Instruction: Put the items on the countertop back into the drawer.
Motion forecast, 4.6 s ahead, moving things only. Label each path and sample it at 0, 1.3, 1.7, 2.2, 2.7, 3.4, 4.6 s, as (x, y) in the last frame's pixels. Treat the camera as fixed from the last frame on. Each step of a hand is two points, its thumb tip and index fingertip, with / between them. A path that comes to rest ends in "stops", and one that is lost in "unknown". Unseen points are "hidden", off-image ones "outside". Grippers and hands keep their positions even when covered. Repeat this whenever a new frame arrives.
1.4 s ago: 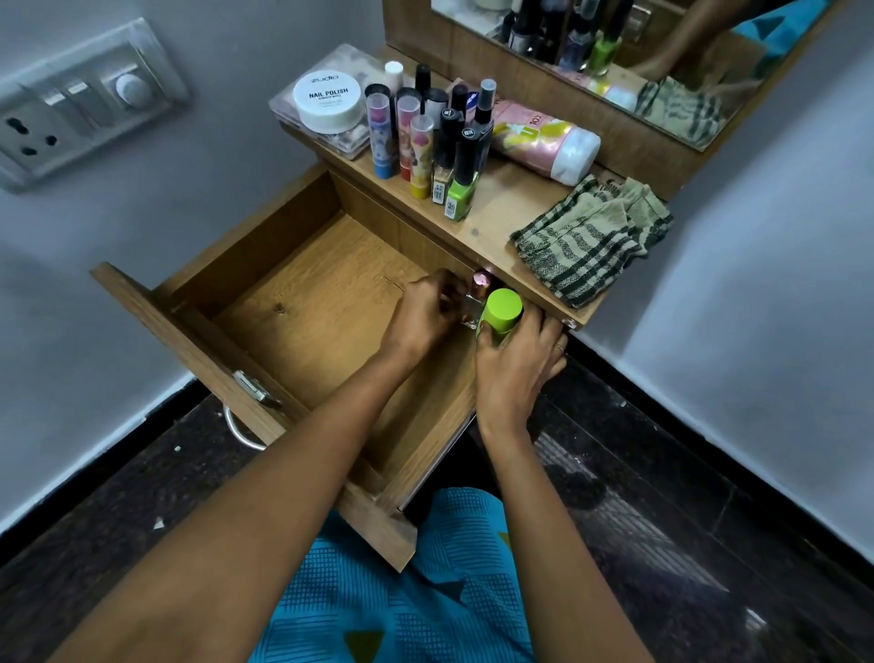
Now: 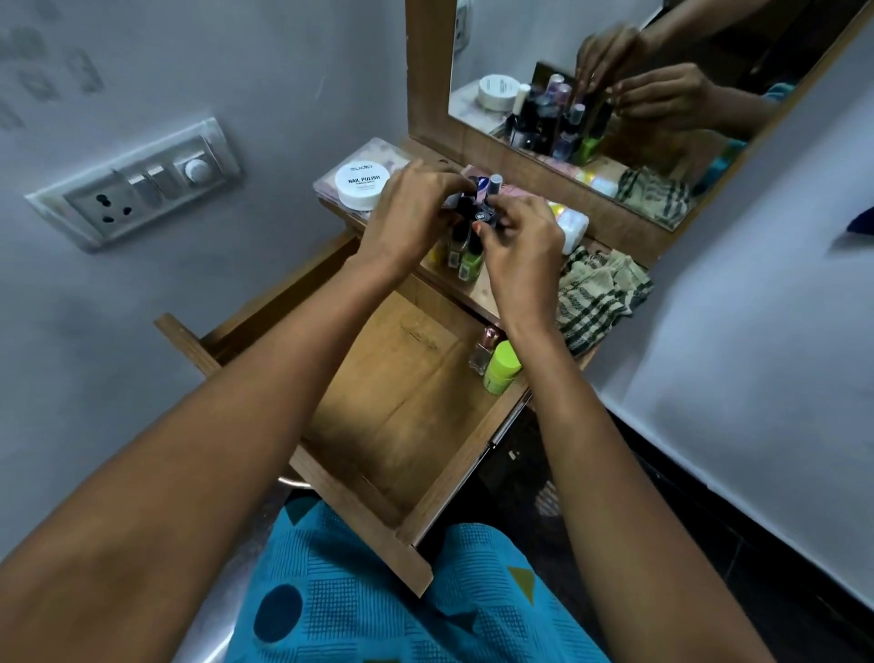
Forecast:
green nail polish with black cap: (472, 254) (467, 331) (462, 343) (460, 351) (460, 352) hidden (462, 350)
beige nail polish with black cap: (457, 243) (445, 323) (443, 331) (447, 338) stops
yellow and pink lip balm tube: (436, 253) (436, 253) (436, 253) (436, 253) (436, 253) (436, 253) (428, 235)
left hand: (458, 204)/(473, 171) (451, 308)/(462, 287) (443, 321)/(453, 300) (452, 323)/(460, 304) (451, 325)/(460, 308) (436, 298)/(444, 281) (410, 223)/(401, 199)
right hand: (480, 221)/(493, 190) (472, 325)/(474, 298) (464, 330)/(466, 308) (469, 339)/(470, 335) (469, 350)/(470, 345) (462, 311)/(460, 302) (430, 228)/(437, 206)

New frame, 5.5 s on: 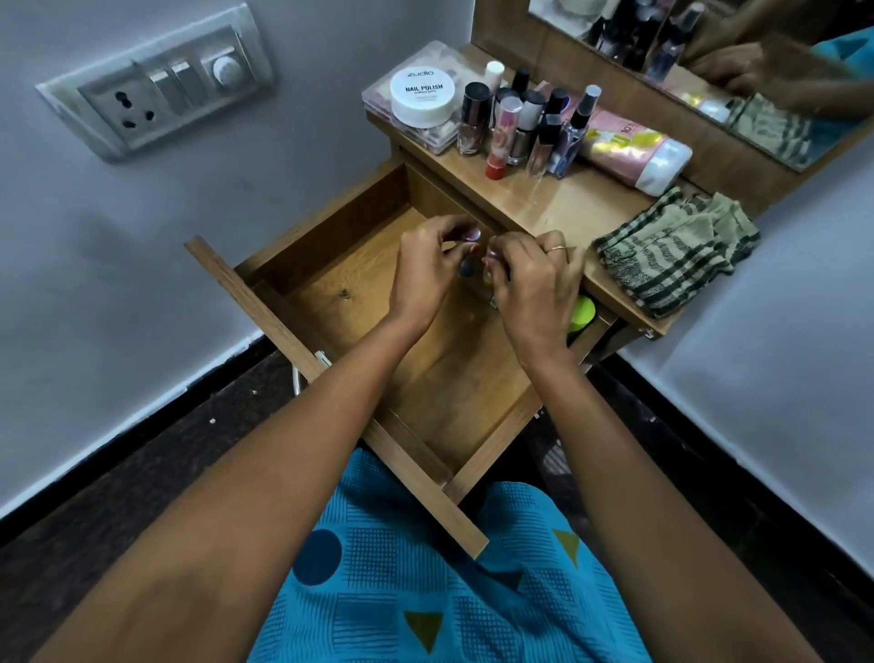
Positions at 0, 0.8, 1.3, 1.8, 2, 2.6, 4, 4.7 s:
blue and pink lip balm tube: (468, 252) (487, 256) (486, 255) (485, 264) stops
blue spray bottle with silver cap: (574, 133) (574, 133) (574, 133) (574, 133) (574, 133) (575, 143) (555, 339) (551, 344)
slim peach bottle with black cap: (542, 146) (542, 146) (542, 146) (542, 146) (546, 145) (558, 141) (538, 327) (540, 332)
left hand: (473, 242)/(473, 217) (486, 254)/(494, 229) (481, 246)/(487, 219) (536, 174)/(548, 138) (563, 144)/(576, 85) (553, 143)/(562, 115) (536, 334)/(550, 315) (534, 338)/(544, 321)
right hand: (494, 254)/(500, 239) (502, 281)/(499, 273) (508, 274)/(509, 255) (572, 163)/(571, 147) (599, 121)/(604, 89) (589, 109)/(596, 97) (561, 337)/(568, 320) (561, 343)/(571, 327)

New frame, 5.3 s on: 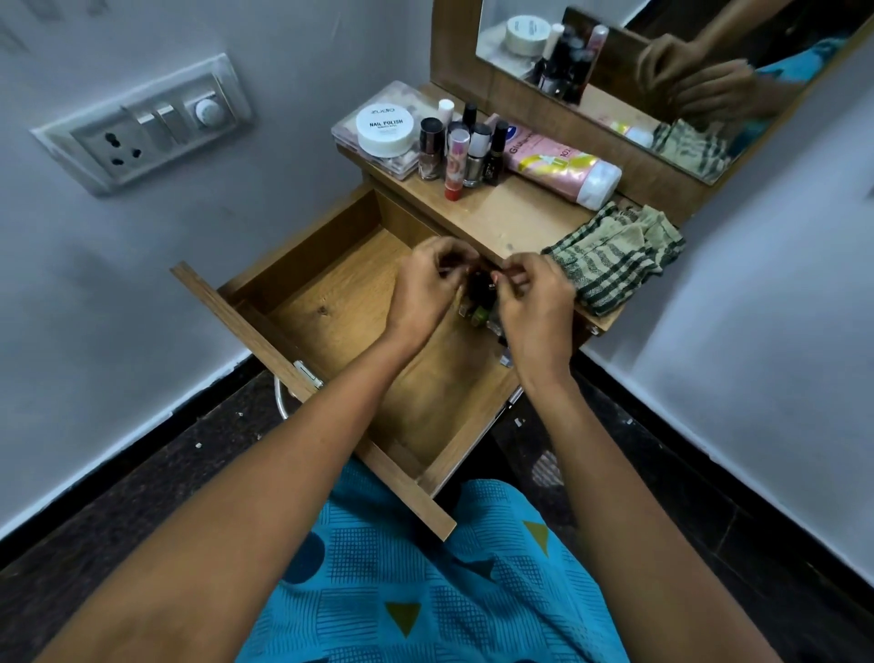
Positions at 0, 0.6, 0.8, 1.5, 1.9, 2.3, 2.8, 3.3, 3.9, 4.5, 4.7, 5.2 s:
red and pink lip balm tube: (456, 164) (457, 162) (459, 164) (458, 191) (444, 233) (432, 251) (436, 263) (437, 263) (439, 262) (438, 270) stops
brown nail polish with wide black cap: (430, 149) (432, 142) (432, 142) (420, 176) (418, 259) (422, 284) (428, 287) (427, 285) (434, 288) (449, 289) stops
left hand: (461, 267)/(471, 253) (431, 138)/(423, 103) (436, 139)/(425, 111) (429, 180)/(415, 149) (426, 265)/(419, 237) (426, 293)/(427, 270) (429, 294)/(436, 275) (437, 291)/(438, 272) (437, 295)/(441, 276) (430, 253)/(429, 235) (434, 219)/(433, 199) (457, 139)/(455, 104)
right hand: (498, 275)/(501, 262) (458, 140)/(458, 119) (461, 143)/(461, 130) (464, 168)/(464, 150) (454, 218)/(451, 206) (432, 243)/(429, 237) (436, 254)/(436, 244) (442, 253)/(439, 239) (447, 255)/(440, 243) (480, 234)/(469, 226) (489, 202)/(479, 191) (491, 130)/(478, 96)

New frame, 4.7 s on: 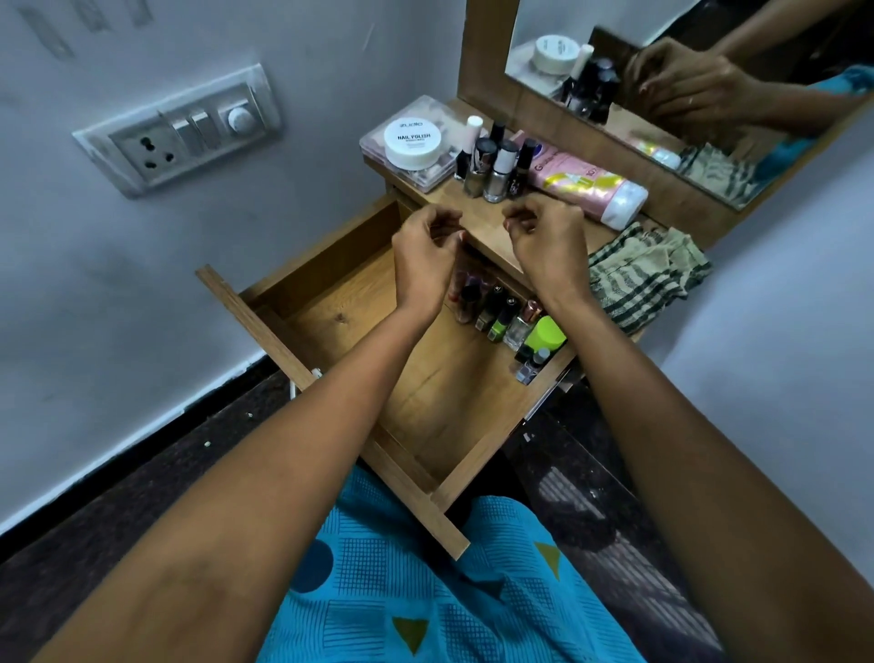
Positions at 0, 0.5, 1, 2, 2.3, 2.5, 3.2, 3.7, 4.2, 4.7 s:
olive-gold nail polish with dark cap: (479, 168) (483, 159) (482, 167) (471, 313) stops
silver nail polish with white-labelled cap: (501, 172) (502, 167) (503, 176) (490, 327) stops
dark nail polish with white cap: (468, 145) (468, 145) (468, 145) (468, 145) (468, 145) (468, 145) (468, 145) (468, 145) (474, 140) (487, 197)
dark maroon nail polish with black cap: (520, 172) (520, 172) (520, 172) (520, 172) (520, 172) (520, 172) (520, 172) (520, 172) (519, 177) (522, 217)
left hand: (457, 233)/(457, 213) (484, 155)/(483, 121) (485, 165)/(485, 130) (473, 317)/(481, 292) (466, 318)/(475, 294) (466, 318)/(473, 295) (467, 289)/(475, 270) (469, 129)/(470, 85) (475, 125)/(473, 114) (495, 179)/(492, 150)
right hand: (513, 218)/(503, 207) (519, 147)/(507, 114) (517, 166)/(506, 138) (489, 328)/(487, 305) (486, 327)/(492, 309) (485, 326)/(492, 311) (507, 289)/(505, 276) (541, 155)/(546, 121) (533, 151)/(531, 129) (533, 192)/(534, 166)

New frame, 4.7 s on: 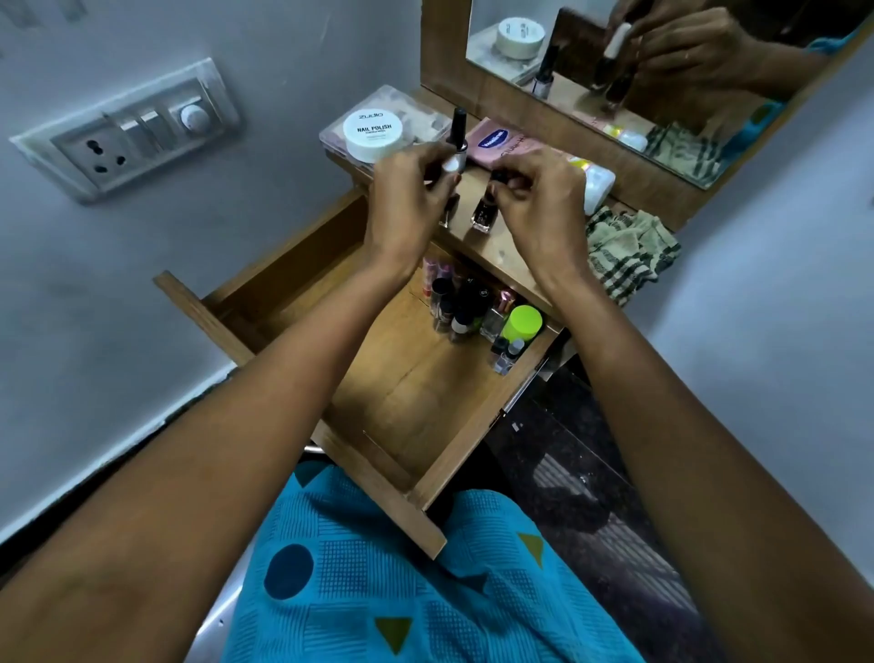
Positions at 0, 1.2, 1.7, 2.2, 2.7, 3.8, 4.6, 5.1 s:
dark nail polish with white cap: (451, 187) (426, 320) (416, 289) (424, 286) stops
dark maroon nail polish with black cap: (488, 206) (477, 337) stops
black polish bottle with white label: (457, 137) (457, 137) (457, 137) (457, 137) (457, 137) (457, 137) (456, 146) (462, 184)
round white nail polish remover jar: (373, 134) (373, 134) (373, 134) (373, 134) (373, 134) (373, 134) (373, 130) (394, 208)
left hand: (456, 168)/(451, 137) (427, 311)/(431, 290) (414, 279)/(414, 261) (423, 274)/(425, 259) (426, 278)/(427, 259) (390, 209)/(389, 192) (402, 139)/(346, 99) (420, 220)/(369, 172)
right hand: (497, 179)/(497, 152) (485, 331)/(482, 316) (488, 342)/(485, 321) (519, 315)/(504, 297) (503, 343)/(506, 330) (485, 270)/(489, 265) (453, 121)/(455, 95) (460, 159)/(461, 134)

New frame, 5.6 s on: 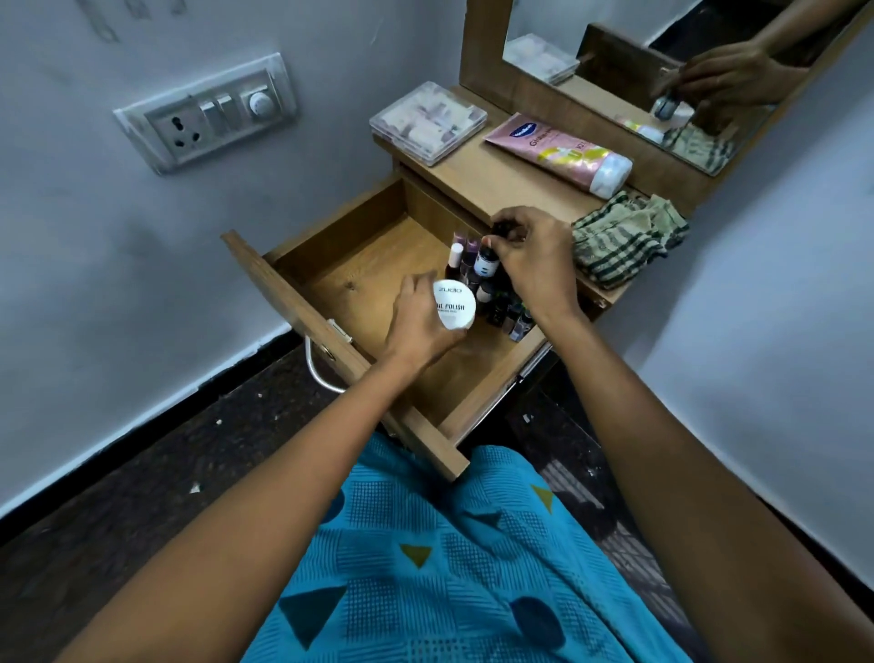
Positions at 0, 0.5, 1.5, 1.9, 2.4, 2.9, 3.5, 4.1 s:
black polish bottle with white label: (489, 256) (488, 286) (477, 284) (470, 303) stops
round white nail polish remover jar: (452, 305) (481, 353) (489, 346) stops
left hand: (466, 328)/(435, 269) (475, 367)/(473, 326) (463, 351)/(455, 329) (443, 318)/(450, 309) (458, 315)/(465, 312) (459, 320)/(465, 313) (425, 220)/(433, 208) (406, 134)/(390, 137)
right hand: (490, 235)/(491, 214) (492, 269)/(493, 248) (480, 272)/(480, 249) (473, 296)/(469, 280) (476, 300)/(470, 289) (474, 303)/(469, 285) (474, 196)/(468, 194) (471, 114)/(480, 105)

